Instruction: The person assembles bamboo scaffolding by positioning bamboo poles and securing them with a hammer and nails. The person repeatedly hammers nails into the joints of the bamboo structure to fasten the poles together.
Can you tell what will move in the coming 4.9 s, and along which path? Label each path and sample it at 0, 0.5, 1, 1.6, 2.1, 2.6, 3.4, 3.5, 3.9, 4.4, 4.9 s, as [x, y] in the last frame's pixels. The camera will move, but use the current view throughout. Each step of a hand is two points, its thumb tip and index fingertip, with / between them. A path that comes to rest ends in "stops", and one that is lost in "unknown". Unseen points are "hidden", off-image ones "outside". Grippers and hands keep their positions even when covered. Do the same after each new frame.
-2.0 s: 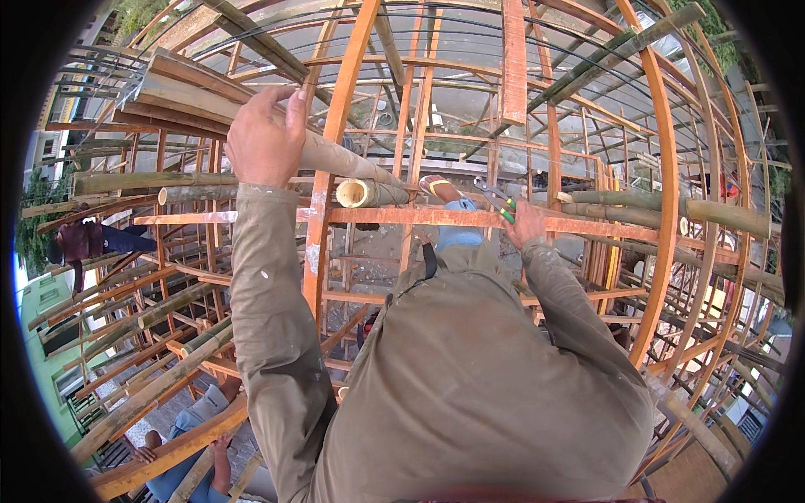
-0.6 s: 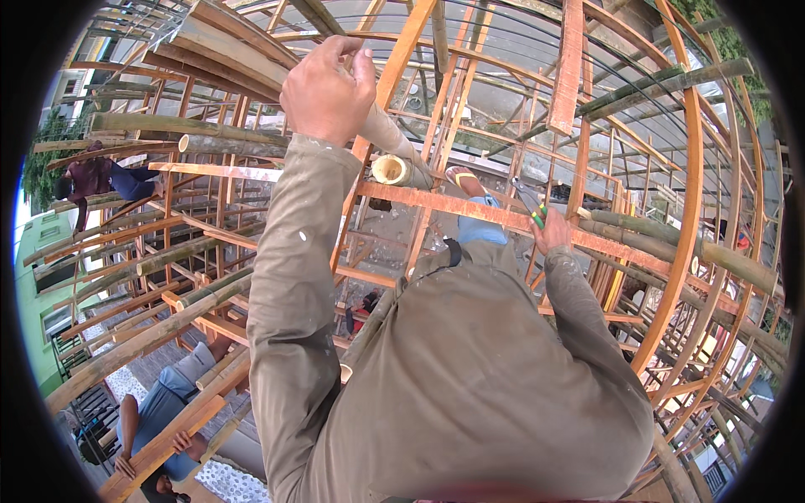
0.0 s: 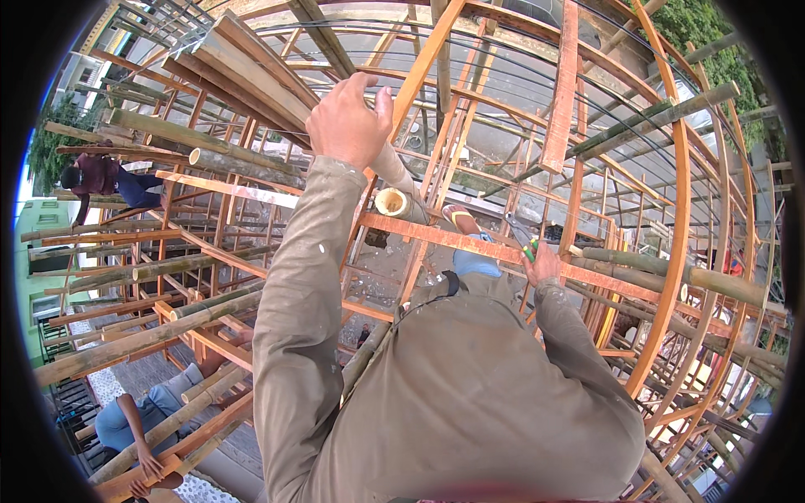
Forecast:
green-handled pincers: [523, 243] [520, 240] [516, 241] [553, 278] [609, 348] [657, 343] [664, 317] [664, 317] [663, 321] [660, 320] [663, 306]
left hand: [383, 92]/[370, 84] [379, 93]/[369, 87] [359, 92]/[365, 82] [349, 82]/[358, 71] [343, 66]/[348, 51] [323, 74]/[331, 63] [284, 87]/[297, 78] [282, 84]/[295, 76] [271, 77]/[282, 69] [266, 68]/[276, 63] [251, 63]/[257, 56]
right hand: [522, 255]/[536, 250] [520, 255]/[534, 249] [516, 254]/[531, 246] [546, 280]/[550, 281] [604, 341]/[598, 338] [649, 341]/[652, 352] [653, 318]/[663, 329] stops

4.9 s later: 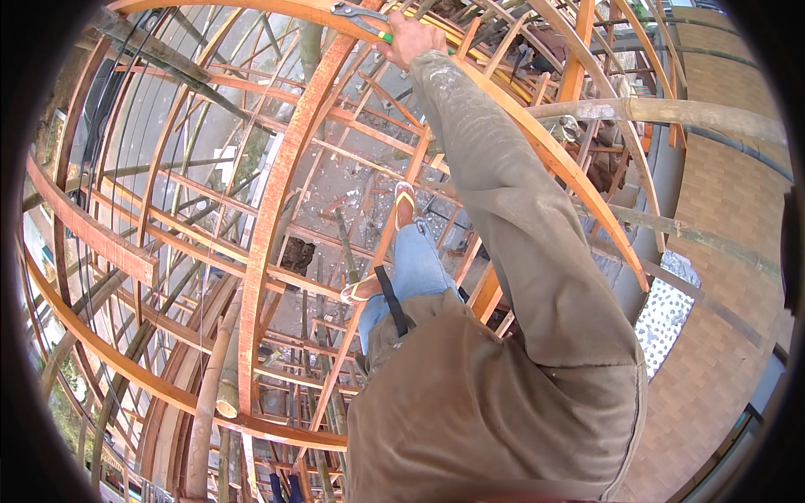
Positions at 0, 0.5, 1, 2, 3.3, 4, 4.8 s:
green-handled pincers: [369, 24] [382, 36] [366, 32] [360, 39] [314, 86] [305, 118] [389, 101]
left hand: [176, 496]/[170, 490] [179, 501]/[173, 493] outside/[170, 499] [119, 451]/[120, 468] [305, 53]/[322, 66] [325, 92]/[322, 98] [398, 109]/[394, 119]
right hand: [380, 43]/[400, 24] [380, 47]/[398, 6] [380, 50]/[396, 33] [376, 58]/[389, 37] [448, 95]/[465, 74] [449, 100]/[463, 93] [455, 91]/[462, 84]

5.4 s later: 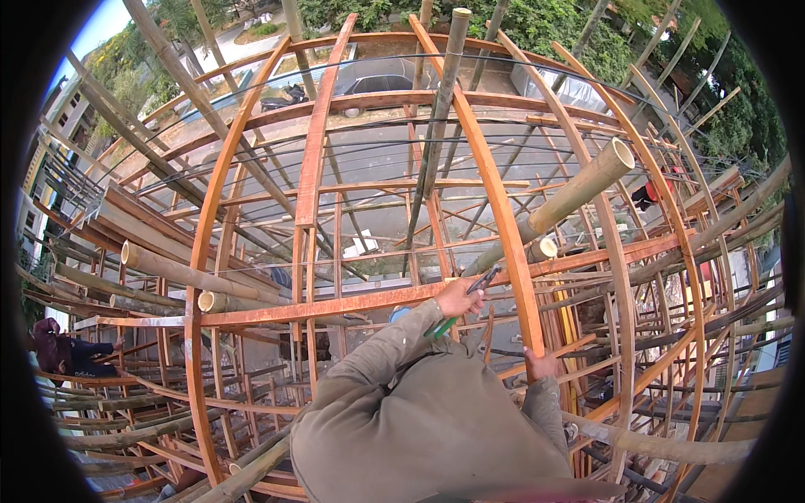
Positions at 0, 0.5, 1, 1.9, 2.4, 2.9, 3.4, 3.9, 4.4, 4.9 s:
green-handled pincers: [465, 299] [515, 286] [570, 323] [551, 333] [554, 332] [551, 328] [551, 323] [548, 328] [549, 325] [556, 325]
reddish wooden plank: [316, 126] [316, 126] [316, 126] [306, 120] [255, 231] [283, 216] [281, 222] [276, 217] [273, 212] [273, 253]
left hand: [482, 292]/[483, 295] [528, 281]/[520, 270] [352, 185]/[335, 180] [303, 201]/[283, 199] [254, 336]/[234, 324] [290, 341]/[257, 337] [275, 322]/[261, 334] [274, 340]/[254, 349] [260, 322]/[236, 326] [272, 323]/[263, 317]
right hand: [526, 348]/[533, 352] [502, 326]/[531, 295] [554, 335]/[556, 335] [536, 351]/[548, 347] [541, 342]/[552, 339] [538, 337]/[552, 333] [536, 338]/[550, 336] [535, 341]/[550, 335] [535, 341]/[551, 331] [541, 331]/[553, 330]

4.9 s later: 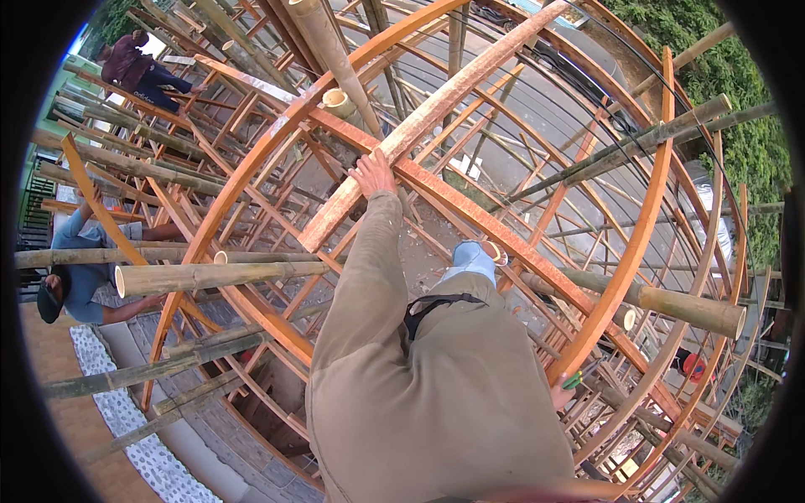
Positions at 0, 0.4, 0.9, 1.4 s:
reddish wooden plank: [431, 111] [417, 114] [421, 80] [426, 56]
left hand: [379, 164]/[375, 153] [374, 167]/[370, 146] [354, 170]/[337, 145] [343, 140]/[327, 107]

